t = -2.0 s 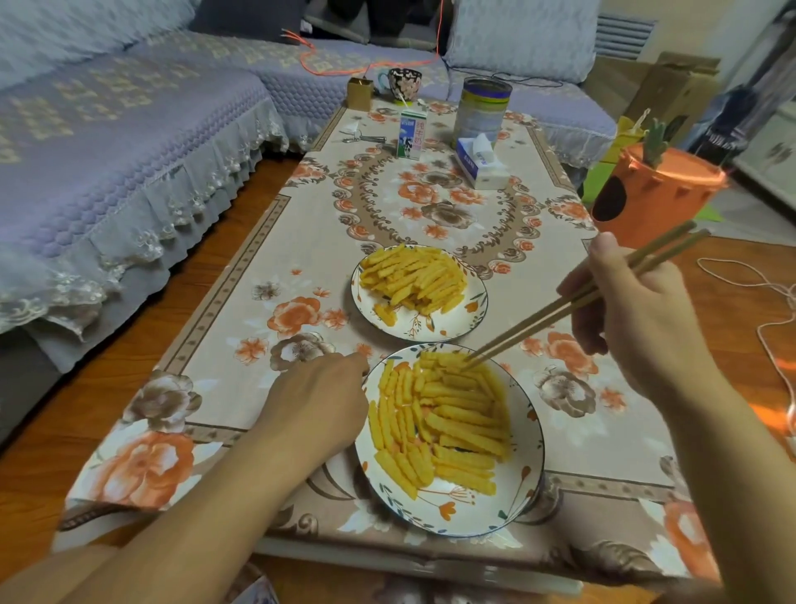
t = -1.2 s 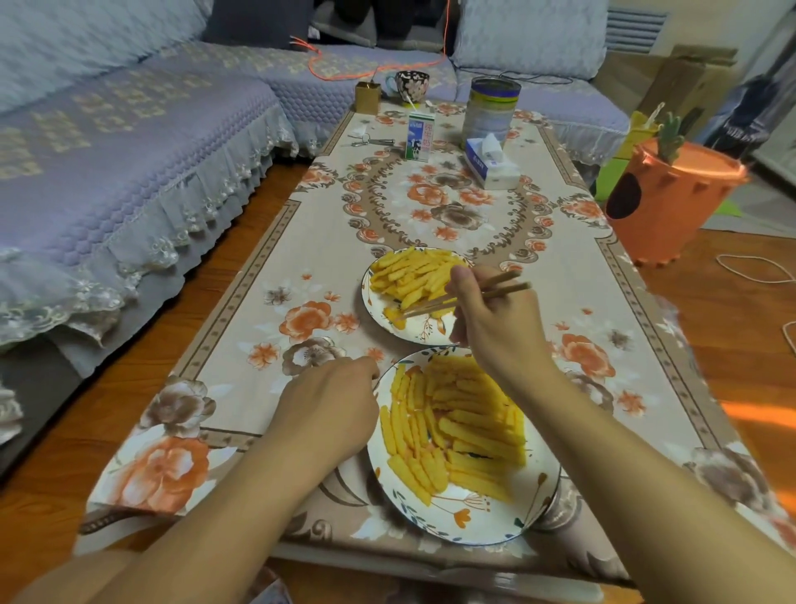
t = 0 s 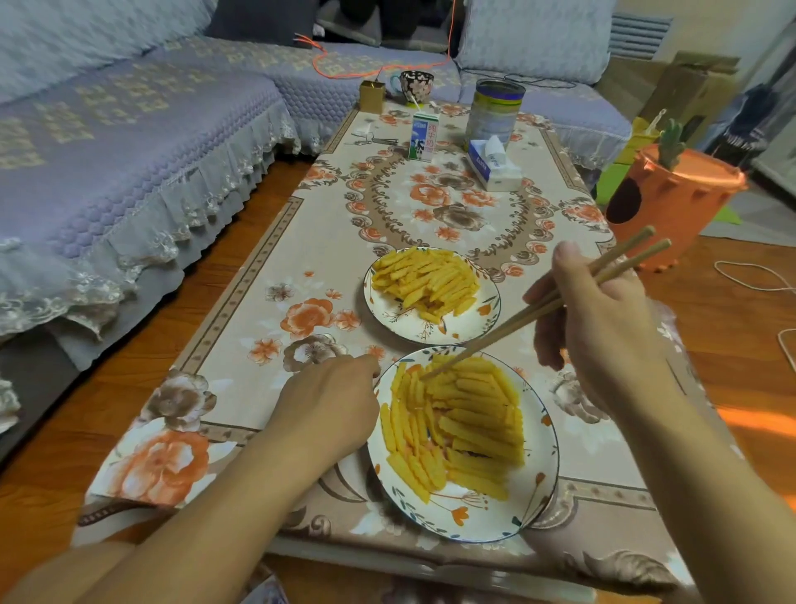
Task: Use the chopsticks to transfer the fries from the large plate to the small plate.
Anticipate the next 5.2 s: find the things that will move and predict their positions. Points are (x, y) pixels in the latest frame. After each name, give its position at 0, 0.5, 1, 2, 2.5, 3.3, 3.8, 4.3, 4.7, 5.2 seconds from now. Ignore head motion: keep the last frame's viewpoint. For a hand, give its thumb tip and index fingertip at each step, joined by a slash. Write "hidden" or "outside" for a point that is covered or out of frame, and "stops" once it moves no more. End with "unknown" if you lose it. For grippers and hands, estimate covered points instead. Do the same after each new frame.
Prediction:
pair of wooden chopsticks: (542, 308) (508, 296) (552, 300) (521, 268) (534, 319) (530, 268) (534, 265) (539, 322) (551, 309) (537, 271)
short yellow fry: (430, 318) (426, 312) (423, 372) hidden hidden hidden hidden hidden hidden hidden
yellow fry: hidden hidden hidden (440, 288) (417, 385) hidden hidden hidden hidden hidden
yellow fry: hidden hidden hidden hidden hidden (445, 277) (445, 274) (404, 381) stops
right hand: (567, 243)/(529, 303) (510, 262)/(491, 290) (569, 238)/(535, 294) (534, 229)/(504, 260) (555, 257)/(525, 313) (552, 230)/(518, 260) (562, 229)/(520, 259) (569, 265)/(538, 308) (565, 259)/(533, 305) (555, 232)/(520, 265)

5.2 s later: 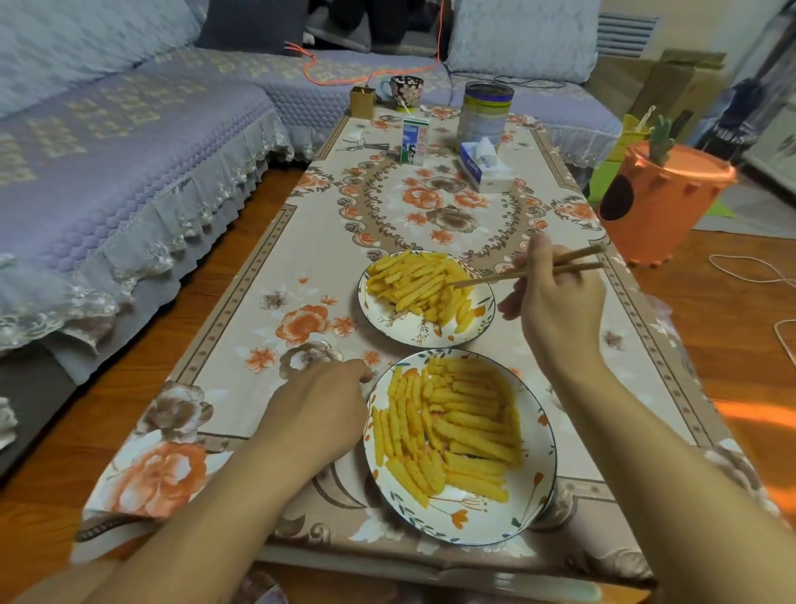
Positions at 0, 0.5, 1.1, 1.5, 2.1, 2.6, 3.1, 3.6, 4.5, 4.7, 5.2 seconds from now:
pair of wooden chopsticks: (527, 271) (498, 354) (562, 283) (530, 272) (544, 276) (520, 355) (559, 292) (571, 280) (582, 292) (554, 328) (581, 282)
yellow fry: (450, 300) (378, 436) stops
long yellow fry: hidden hidden hidden (450, 298) (448, 297) (410, 429) (404, 432) stops
long yellow fry: hidden hidden hidden hidden hidden hidden (454, 307) (455, 308) (435, 368) (432, 421) (429, 428)
right hand: (543, 233)/(511, 266) (504, 296)/(483, 354) (578, 245)/(545, 275) (548, 233)/(514, 262) (571, 240)/(529, 272) (516, 302)/(498, 357) (573, 253)/(541, 285) (595, 247)/(556, 276) (605, 236)/(573, 282) (557, 274)/(542, 322) (604, 242)/(571, 272)

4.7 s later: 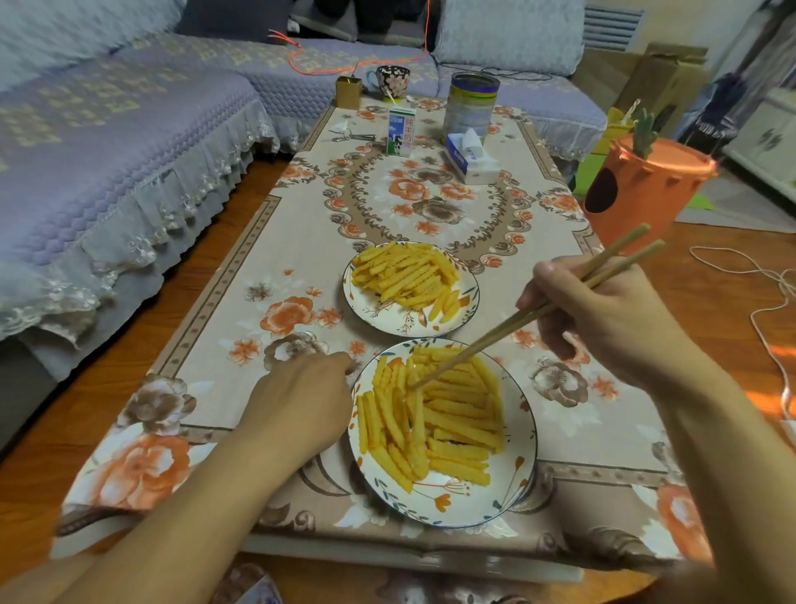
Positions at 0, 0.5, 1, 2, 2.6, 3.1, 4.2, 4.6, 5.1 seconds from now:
pair of wooden chopsticks: (534, 314) (562, 270) (497, 281) (561, 269) (546, 297) (505, 275) (634, 288) (515, 276) (540, 268)
yellow fry: (451, 311) (451, 311) (444, 312) (453, 313) (420, 388) stops
yellow fry: hidden hidden hidden hidden (446, 299) (445, 300) (507, 417) stops
thin yellow fry: hidden hidden hidden hidden hidden hidden (432, 316) (432, 316) (447, 305)
right hand: (536, 261)/(522, 309) (583, 230)/(552, 261) (499, 244)/(489, 282) (585, 232)/(550, 264) (547, 244)/(524, 295) (512, 233)/(494, 277) (637, 233)/(609, 287) (519, 233)/(500, 275) (561, 229)/(527, 264)

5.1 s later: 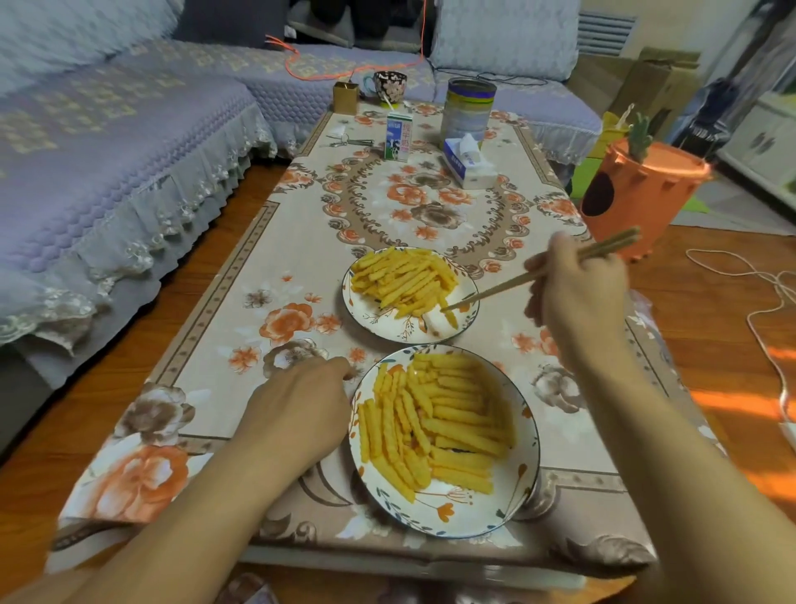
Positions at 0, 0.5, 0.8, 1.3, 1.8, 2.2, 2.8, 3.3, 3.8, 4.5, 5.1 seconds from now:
pair of wooden chopsticks: (540, 274) (494, 318) (540, 288) (549, 267) (487, 288) (534, 286) (539, 307) (512, 244) (576, 251) (622, 330) (520, 263)
thin yellow fry: (446, 311) (393, 376) (380, 379) (380, 379) (380, 379) (380, 379) hidden hidden hidden hidden hidden
long yellow fry: hidden hidden hidden (430, 301) (426, 304) (418, 318) (406, 371) (406, 371) (406, 371) hidden hidden
yellow fry: hidden hidden hidden hidden hidden hidden hidden (452, 260) (472, 280) (458, 368) hidden
left hand: (334, 380)/(351, 364) (333, 382)/(352, 363) (328, 380)/(349, 362) (330, 384)/(348, 365) (325, 381)/(347, 362) (325, 381)/(347, 361) (332, 380)/(345, 368) (328, 402)/(344, 370) (328, 406)/(342, 372) (323, 416)/(335, 386) (323, 418)/(334, 384)
right hand: (561, 235)/(527, 270) (497, 267)/(476, 314) (541, 241)/(520, 276) (566, 226)/(532, 258) (517, 247)/(483, 280) (570, 248)/(533, 275) (580, 252)/(535, 296) (518, 205)/(498, 247) (600, 202)/(558, 245) (656, 270)/(610, 321) (532, 216)/(512, 257)

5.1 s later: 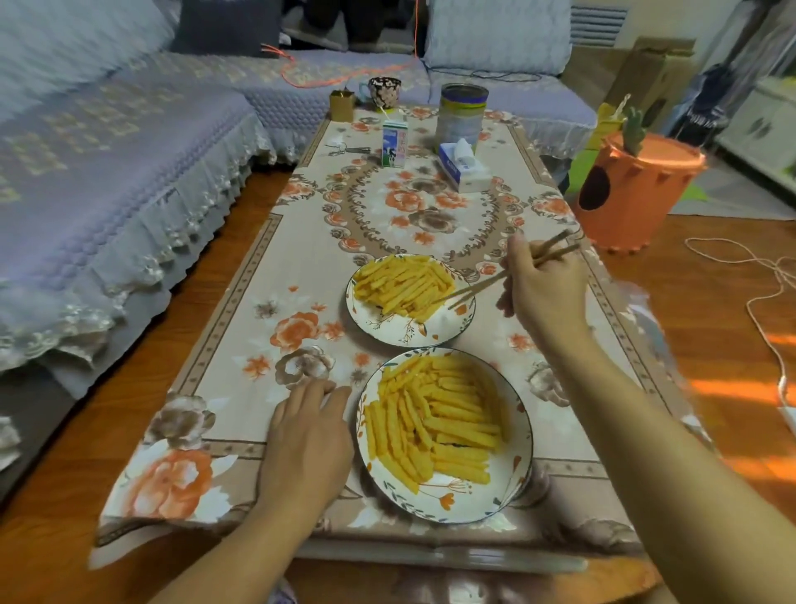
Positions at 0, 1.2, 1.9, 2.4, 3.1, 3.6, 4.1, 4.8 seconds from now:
pair of wooden chopsticks: (509, 273) (541, 316) (503, 272) (512, 262) (566, 382) (553, 268) (471, 234) (513, 386)
yellow fry: (430, 309) (457, 403) hidden hidden hidden hidden hidden hidden
yellow fry: hidden hidden (420, 311) (420, 306) (457, 482) (454, 485) (454, 485) hidden
yellow fry: hidden hidden hidden hidden hidden hidden (413, 284) (450, 493)
left hand: (333, 420)/(342, 388) (326, 400)/(332, 392) (330, 399)/(346, 377) (327, 395)/(340, 379) (333, 392)/(341, 378) (339, 389)/(340, 387) (334, 385)/(338, 374) (338, 381)/(328, 382)
right hand: (518, 230)/(501, 267) (529, 264)/(519, 313) (517, 233)/(494, 266) (531, 230)/(500, 260) (541, 349)/(548, 384) (570, 228)/(541, 262) (487, 196)/(464, 236) (490, 346)/(498, 384)

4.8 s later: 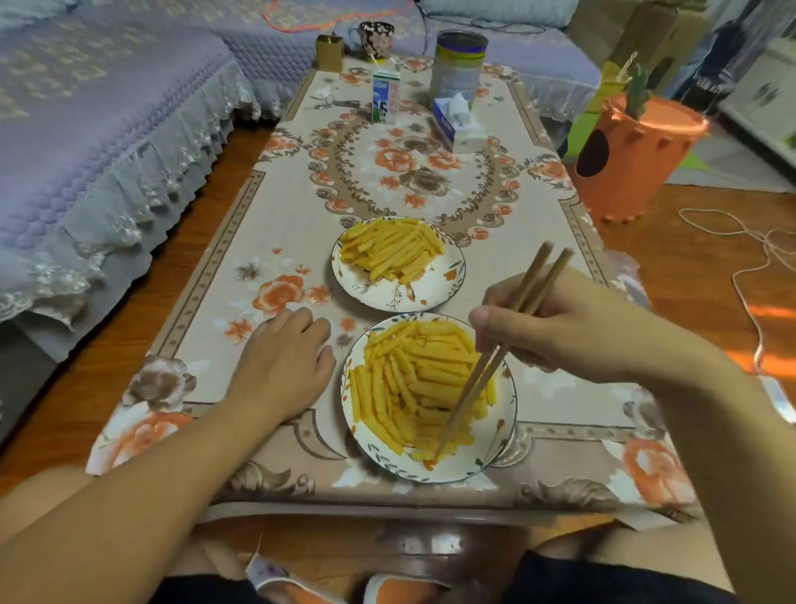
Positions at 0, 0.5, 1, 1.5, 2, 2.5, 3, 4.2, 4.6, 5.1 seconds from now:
pair of wooden chopsticks: (499, 349) (507, 199) (452, 181) (464, 176) (483, 339) (501, 213) (455, 202) (511, 240) (503, 223) (468, 198)
yellow fry: hidden hidden (378, 218) (378, 220) (429, 463) stops
long yellow fry: hidden hidden hidden hidden hidden hidden (386, 256) (433, 362) (432, 355) (432, 355)
right hand: (476, 308)/(484, 347) (525, 158)/(496, 196) (461, 133)/(442, 189) (479, 137)/(449, 174) (458, 293)/(475, 337) (512, 167)/(492, 209) (474, 161)/(448, 201) (489, 195)/(492, 241) (488, 181)/(487, 223) (485, 157)/(458, 193)

